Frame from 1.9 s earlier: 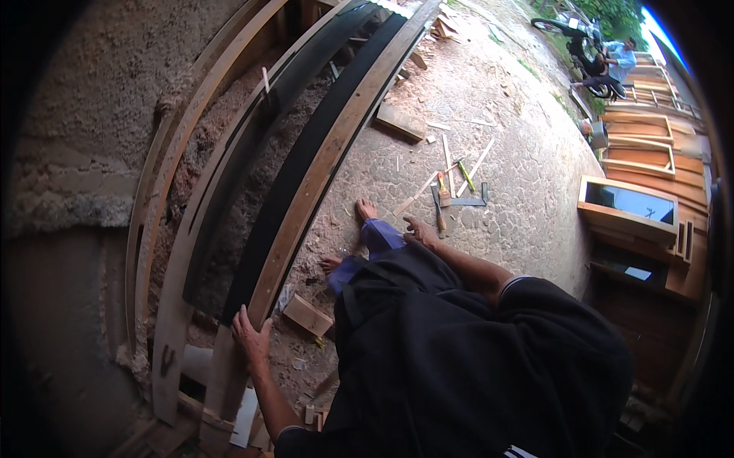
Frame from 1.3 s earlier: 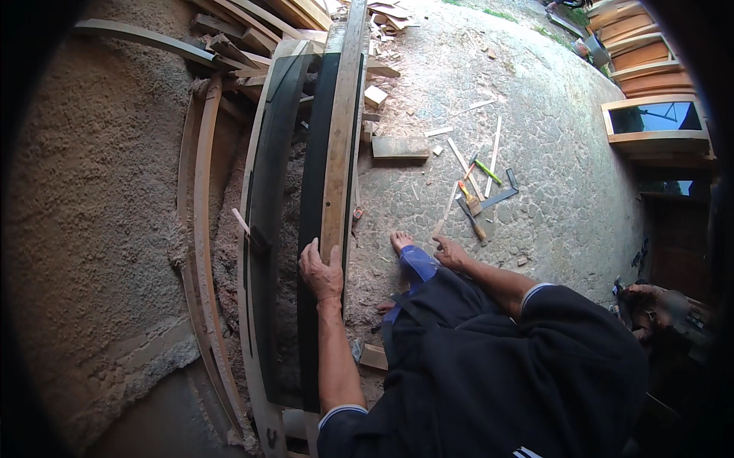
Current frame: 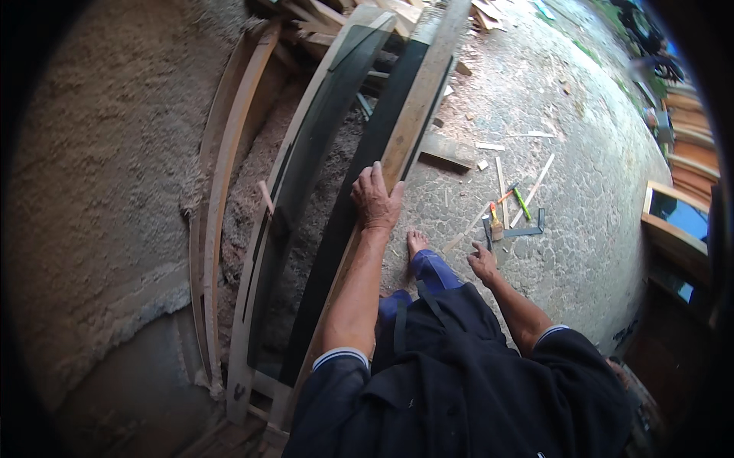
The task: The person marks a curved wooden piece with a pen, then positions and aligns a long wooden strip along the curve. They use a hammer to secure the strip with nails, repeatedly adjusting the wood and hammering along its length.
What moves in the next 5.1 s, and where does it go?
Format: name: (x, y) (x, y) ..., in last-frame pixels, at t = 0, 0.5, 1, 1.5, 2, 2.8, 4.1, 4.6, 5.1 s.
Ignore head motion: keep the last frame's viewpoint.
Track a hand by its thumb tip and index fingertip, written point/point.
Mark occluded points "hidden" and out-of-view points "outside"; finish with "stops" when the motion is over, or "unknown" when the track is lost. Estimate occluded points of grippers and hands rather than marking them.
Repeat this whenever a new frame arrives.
long wooden strip: (396, 158) (354, 216) (354, 216) (354, 216) (354, 216) (354, 216) (340, 295) (350, 269) (350, 269)
marking pen: hidden hidden hidden hidden hidden hidden (308, 390) (364, 345) (418, 345)
left hand: (400, 186)/(375, 164) (343, 302)/(324, 291) (339, 363)/(329, 356) (404, 332)/(398, 327) (387, 351)/(373, 344) outside (309, 401)/(311, 396) (307, 352)/(302, 339) (315, 348)/(311, 332)
right hand: (469, 257)/(473, 244) (462, 256)/(464, 242) (422, 285)/(423, 269) (447, 240)/(443, 230) (432, 246)/(426, 237) (430, 261)/(421, 255) (329, 400)/(308, 395) (375, 350)/(373, 345) (408, 346)/(412, 340)

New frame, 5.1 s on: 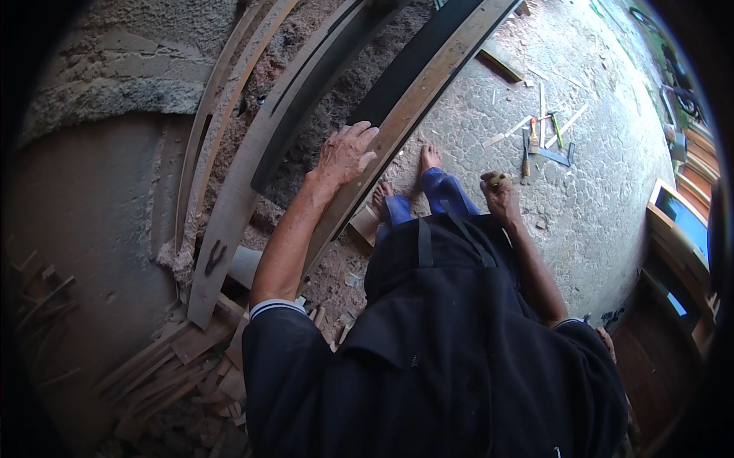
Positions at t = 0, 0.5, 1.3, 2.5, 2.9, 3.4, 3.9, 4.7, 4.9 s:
long wooden strip: (427, 87) (427, 87) (427, 87) (487, 13) (488, 13) (488, 11) (421, 102) (421, 102) (403, 116)
marking pen: (494, 183) (493, 179) (551, 47) (550, 55) (552, 56) (554, 59) (519, 59) (492, 176) (500, 198)
left hand: (371, 153)/(374, 127) (423, 87)/(437, 57) (466, 33)/(488, 7) (498, 19)/(487, 0) (499, 19)/(487, 1) (500, 18)/outside (401, 58)/(392, 45) (330, 246)/(312, 225) (332, 243)/(313, 224)
right hand: (483, 181)/(485, 178) (482, 165)/(482, 163) (546, 30)/(536, 31) (548, 37)/(536, 41) (550, 39)/(538, 42) (552, 41)/(540, 45) (510, 45)/(508, 47) (481, 170)/(478, 181) (487, 197)/(485, 210)

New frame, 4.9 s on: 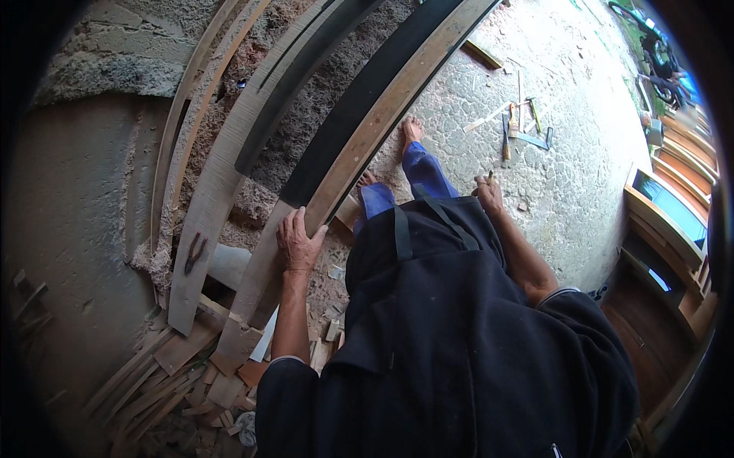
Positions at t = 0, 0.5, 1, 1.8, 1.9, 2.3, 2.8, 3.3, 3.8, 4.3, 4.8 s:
long wooden strip: (396, 94) (391, 102) (385, 111) (385, 111) (385, 110) (386, 110) (386, 108) (401, 90) (441, 39) (439, 32) (481, 3)
marking pen: (490, 176) (482, 192) (486, 196) (480, 203) (480, 202) (480, 201) (481, 201) (477, 200) (462, 191) (462, 169) (492, 149)
left hand: (323, 228)/(302, 208) (326, 223)/(305, 205) (327, 222)/(306, 205) (323, 224)/(302, 206) (323, 224)/(302, 206) (323, 223)/(302, 205) (323, 222)/(302, 205) (322, 223)/(302, 206) (318, 227)/(297, 210) (313, 232)/(290, 216) (427, 34)/(432, 12)
right hand: (478, 176)/(475, 189) (470, 195)/(470, 206) (473, 197)/(476, 211) (467, 202)/(468, 215) (468, 202)/(468, 214) (468, 201)/(467, 212) (468, 200)/(468, 213) (466, 200)/(466, 215) (455, 191)/(455, 200) (458, 175)/(455, 184) (487, 143)/(481, 157)

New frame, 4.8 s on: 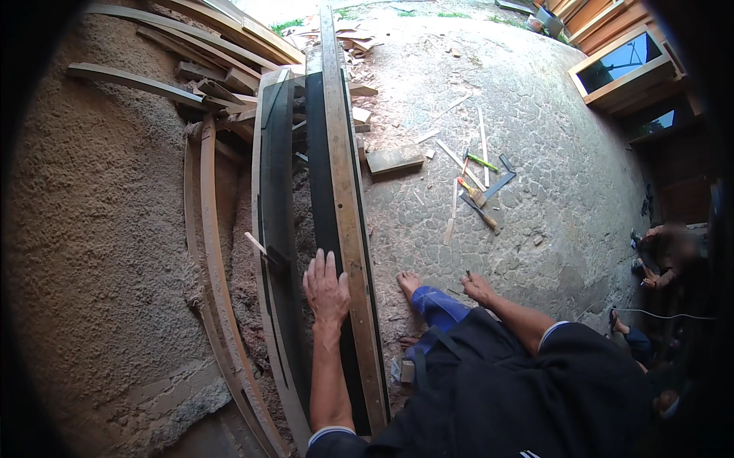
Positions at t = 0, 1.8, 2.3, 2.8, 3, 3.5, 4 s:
marking pen: (469, 276) (362, 146) (362, 146) (360, 147) (359, 133) (353, 85) (352, 78)
left hand: (344, 279)/(330, 256) (351, 219)/(346, 161) (351, 200)/(349, 159) (351, 189)/(350, 161) (351, 188)/(350, 161) (354, 206)/(349, 162) unknown
right hand: (462, 277)/(467, 288) (352, 136)/(355, 135) (352, 137)/(357, 136) (350, 138)/(356, 134) (350, 125)/(355, 122) (344, 81)/(349, 78) (343, 76)/(349, 76)

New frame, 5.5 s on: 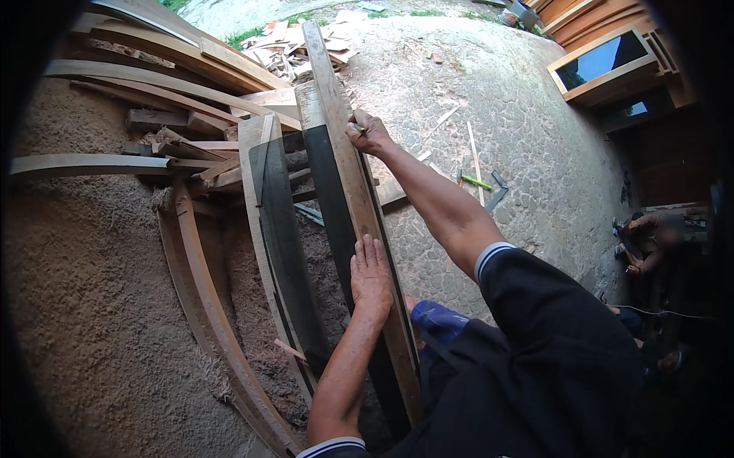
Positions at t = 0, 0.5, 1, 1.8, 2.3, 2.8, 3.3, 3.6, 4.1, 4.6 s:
marking pen: (358, 127) (356, 123) (357, 125) (360, 127) (373, 178) (399, 270) (398, 274) (400, 272) (394, 258) (409, 320)
left hand: (383, 275)/(374, 242) (384, 297)/(373, 240) (382, 276)/(374, 241) (383, 286)/(373, 238) (384, 296)/(372, 234) (380, 281)/(370, 228) (384, 302)/(378, 263) (386, 322)/(378, 273) (393, 349)/(386, 297) (392, 347)/(384, 292)
right hand: (349, 127)/(351, 123) (347, 125)/(349, 122) (348, 126)/(349, 123) (350, 128)/(351, 127) (364, 178)/(365, 174) (390, 264)/(391, 258) (389, 270)/(392, 262) (389, 268)/(392, 262) (385, 259)/(386, 252) (402, 317)/(403, 311)

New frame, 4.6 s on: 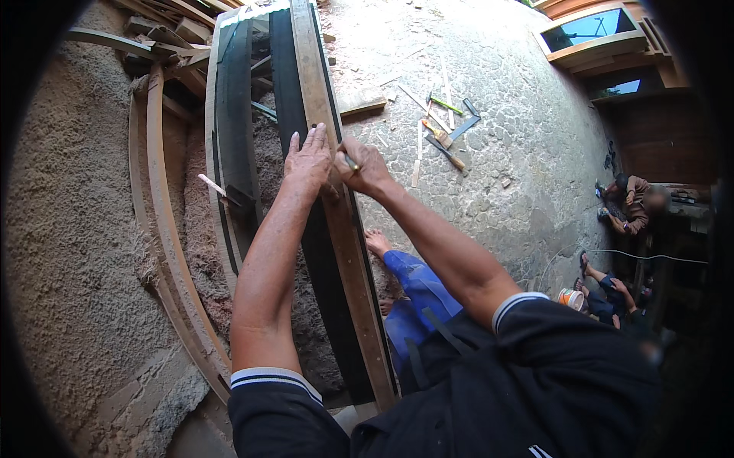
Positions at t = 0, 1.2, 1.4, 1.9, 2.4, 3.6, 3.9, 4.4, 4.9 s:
marking pen: (349, 161) (359, 216) (358, 217) (358, 210) (356, 201) (378, 295) (377, 292) (375, 285) (392, 350)
left hand: (329, 201)/(323, 131) (334, 241)/(331, 184) (336, 250)/(336, 205) (348, 277)/(337, 207) (347, 273)/(336, 201) (355, 303)/(347, 250) (360, 313)/(357, 282) (369, 334)/(353, 282) (366, 331)/(352, 279)
right hand: (339, 154)/(343, 152) (348, 209)/(352, 204) (348, 208)/(352, 204) (346, 203)/(352, 197) (347, 201)/(351, 196) (369, 292)/(370, 283) (367, 289)/(368, 280) (367, 286)/(368, 277) (383, 347)/(384, 339)

